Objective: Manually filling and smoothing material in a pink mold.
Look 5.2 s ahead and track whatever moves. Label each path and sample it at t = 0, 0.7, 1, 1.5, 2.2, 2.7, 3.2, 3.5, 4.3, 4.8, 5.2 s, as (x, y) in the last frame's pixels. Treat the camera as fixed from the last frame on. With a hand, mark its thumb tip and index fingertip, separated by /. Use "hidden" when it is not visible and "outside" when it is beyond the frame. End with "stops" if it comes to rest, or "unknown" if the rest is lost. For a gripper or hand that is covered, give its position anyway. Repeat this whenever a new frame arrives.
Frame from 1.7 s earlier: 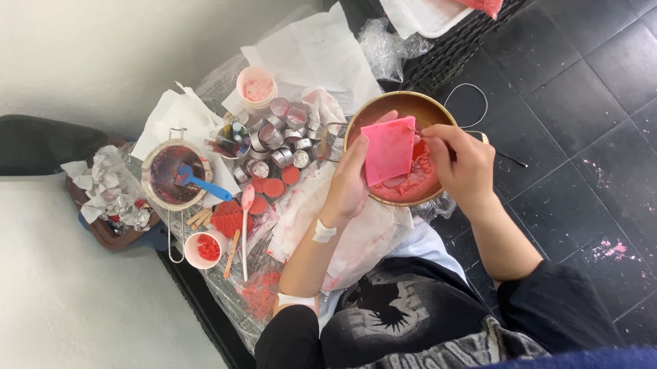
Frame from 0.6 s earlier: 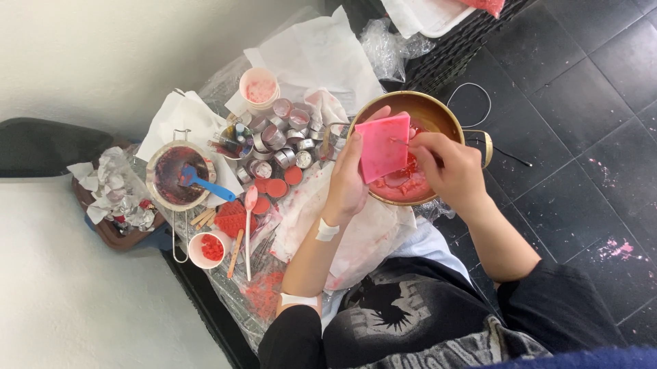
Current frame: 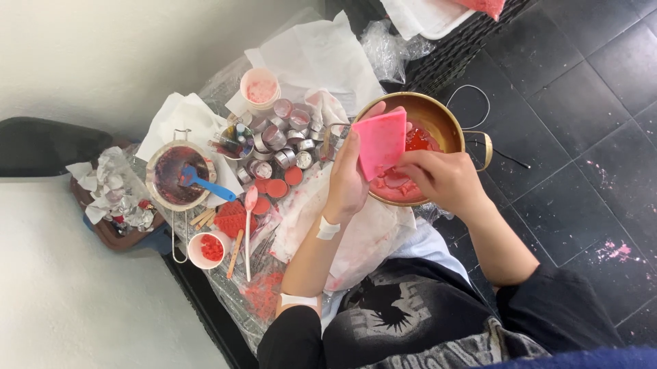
pink square silicone mold: (381, 145) (374, 136) (374, 137) (371, 136) (373, 136) (375, 139) (379, 140) (386, 144) (400, 133) stops
thin metal pick: (395, 167) (406, 154) (406, 150) (407, 150) (422, 140) hidden hidden hidden hidden hidden hidden
left hand: (354, 129)/(383, 104) (343, 123)/(373, 95) (339, 119)/(367, 92) (334, 118)/(364, 91) (369, 132)/(359, 93) (371, 132)/(364, 95) (372, 135)/(376, 102) (378, 143)/(389, 114) (393, 151)/(401, 115) stops
right hand: (404, 164)/(402, 159) (414, 158)/(415, 149) (423, 153)/(421, 145) (424, 154)/(422, 146) (441, 143)/(431, 139) (421, 157)/(420, 150) (427, 154)/(423, 135) (430, 149)/(429, 142) (401, 146)/(404, 140) stops

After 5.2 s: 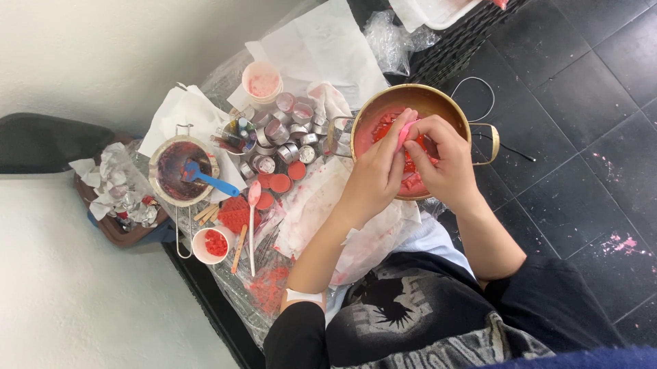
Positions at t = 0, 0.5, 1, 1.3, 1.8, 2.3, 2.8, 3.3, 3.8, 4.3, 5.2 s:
pink square silicone mold: (406, 131) (405, 132) (405, 136) (409, 151) (389, 141) (384, 139) (385, 140) (388, 139) stops
left hand: (401, 150)/(407, 109) (400, 149)/(406, 105) (401, 155)/(406, 106) (397, 151)/(410, 111) (384, 133)/(391, 105) (383, 130)/(387, 107) (384, 133)/(389, 111) (390, 134)/(393, 114) (393, 136)/(394, 117) (399, 142)/(400, 122) (402, 142)/(403, 122)
right hand: (408, 143)/(412, 136) (405, 149)/(412, 136) (407, 143)/(414, 137) (422, 136)/(429, 132) (429, 139)/(440, 137) (427, 144)/(428, 127) (418, 145)/(423, 138) (431, 134)/(436, 123) (432, 135)/(436, 128) (428, 138)/(432, 131) (422, 138)/(425, 133)

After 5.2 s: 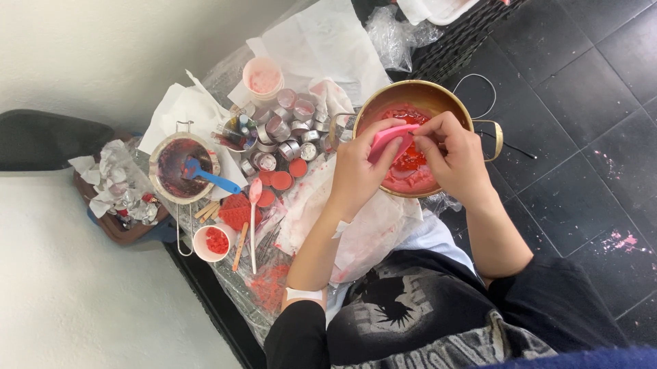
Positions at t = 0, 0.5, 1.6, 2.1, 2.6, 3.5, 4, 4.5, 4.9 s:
pink square silicone mold: (391, 138) (395, 137) (403, 147) (404, 148) (384, 128) (385, 127) (380, 128) (387, 130) (381, 126)
left hand: (400, 140)/(401, 120) (403, 141)/(406, 121) (410, 145)/(409, 115) (396, 132)/(407, 117) (368, 115)/(386, 105) (377, 117)/(388, 105) (360, 112)/(380, 95) (364, 117)/(391, 100) (372, 121)/(363, 90)
right hand: (421, 136)/(424, 131) (417, 138)/(420, 133) (428, 130)/(428, 122) (432, 122)/(436, 117) (414, 134)/(415, 118) (421, 130)/(422, 127) (418, 137)/(421, 130) (422, 145)/(426, 135) (417, 145)/(422, 132)

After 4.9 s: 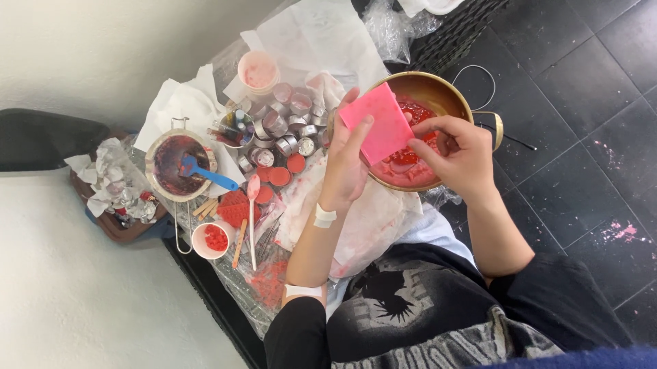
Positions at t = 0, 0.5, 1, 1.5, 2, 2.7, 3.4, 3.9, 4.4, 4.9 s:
pink square silicone mold: (377, 123) (376, 122) (378, 125) (376, 125) (385, 130) (378, 126) (389, 124) (379, 124) (406, 123) (418, 122)
left hand: (367, 119)/(358, 87) (371, 122)/(353, 88) (376, 124)/(359, 88) (369, 122)/(355, 86) (384, 130)/(364, 89) (364, 123)/(353, 88) (381, 127)/(372, 92) (366, 122)/(361, 91) (382, 124)/(392, 102) (384, 141)/(385, 123)
right hand: (413, 143)/(418, 129) (419, 131)/(418, 126) (416, 137)/(419, 131) (418, 140)/(420, 129) (415, 143)/(417, 135) (419, 140)/(420, 131) (422, 136)/(428, 131) (426, 139)/(419, 124) (426, 139)/(426, 127) (446, 132)/(444, 119)

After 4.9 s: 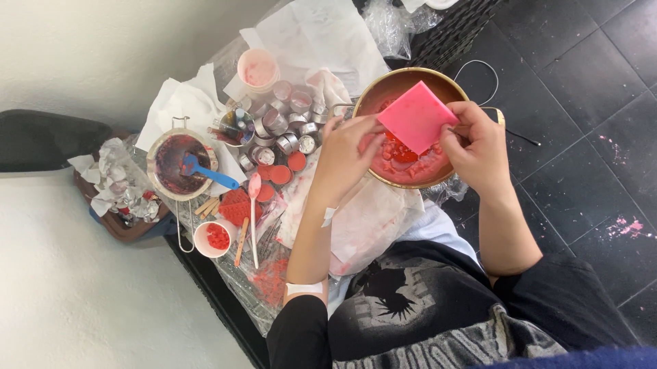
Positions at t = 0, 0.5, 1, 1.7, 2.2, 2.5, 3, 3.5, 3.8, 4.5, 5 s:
pink square silicone mold: (417, 118) (416, 118) (411, 124) (418, 116) (419, 114) (418, 116) (399, 133) (396, 140) (394, 142) stops
thin metal pick: hidden hidden hidden (461, 127) (462, 127) (456, 126) (446, 125) (431, 137) (425, 134) stops
left hand: (382, 138)/(383, 119) (397, 129)/(386, 132) (391, 131)/(381, 130) (388, 131)/(382, 131) (382, 136)/(379, 131) (376, 125)/(378, 100) (397, 129)/(394, 113) (396, 129)/(393, 122) (398, 132)/(396, 121) stops
right hand: (445, 128)/(443, 115) (446, 129)/(445, 115) (439, 133)/(439, 121) (446, 127)/(445, 116) (447, 127)/(446, 114) (447, 125)/(445, 113) (429, 129)/(427, 112) (411, 125)/(418, 118) (411, 125)/(416, 117) (409, 133)/(414, 122) (414, 126)/(415, 119)

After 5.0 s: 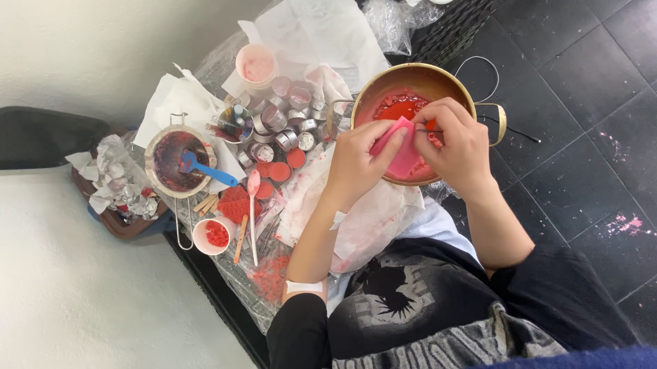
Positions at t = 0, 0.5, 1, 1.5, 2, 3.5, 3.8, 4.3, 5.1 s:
pink square silicone mold: (398, 146) (389, 130) (392, 142) (393, 145) (395, 143) (380, 130) (378, 134) (381, 126) (387, 129)
thin metal pick: (429, 131) (429, 116) (424, 126) (417, 137) (422, 130) hidden hidden hidden (418, 134)
left hand: (401, 134)/(401, 123) (373, 113)/(380, 106) (389, 124)/(389, 115) (392, 125)/(392, 115) (396, 128)/(397, 118) (362, 111)/(368, 103) (385, 126)/(363, 109) (382, 125)/(360, 129) (391, 127)/(392, 107)
right hand: (417, 125)/(418, 119) (440, 118)/(440, 112) (409, 128)/(413, 117) (409, 126)/(416, 123) (410, 126)/(417, 118) (424, 126)/(434, 126) (416, 137)/(420, 126) (417, 135)/(432, 127) (427, 130)/(422, 126)

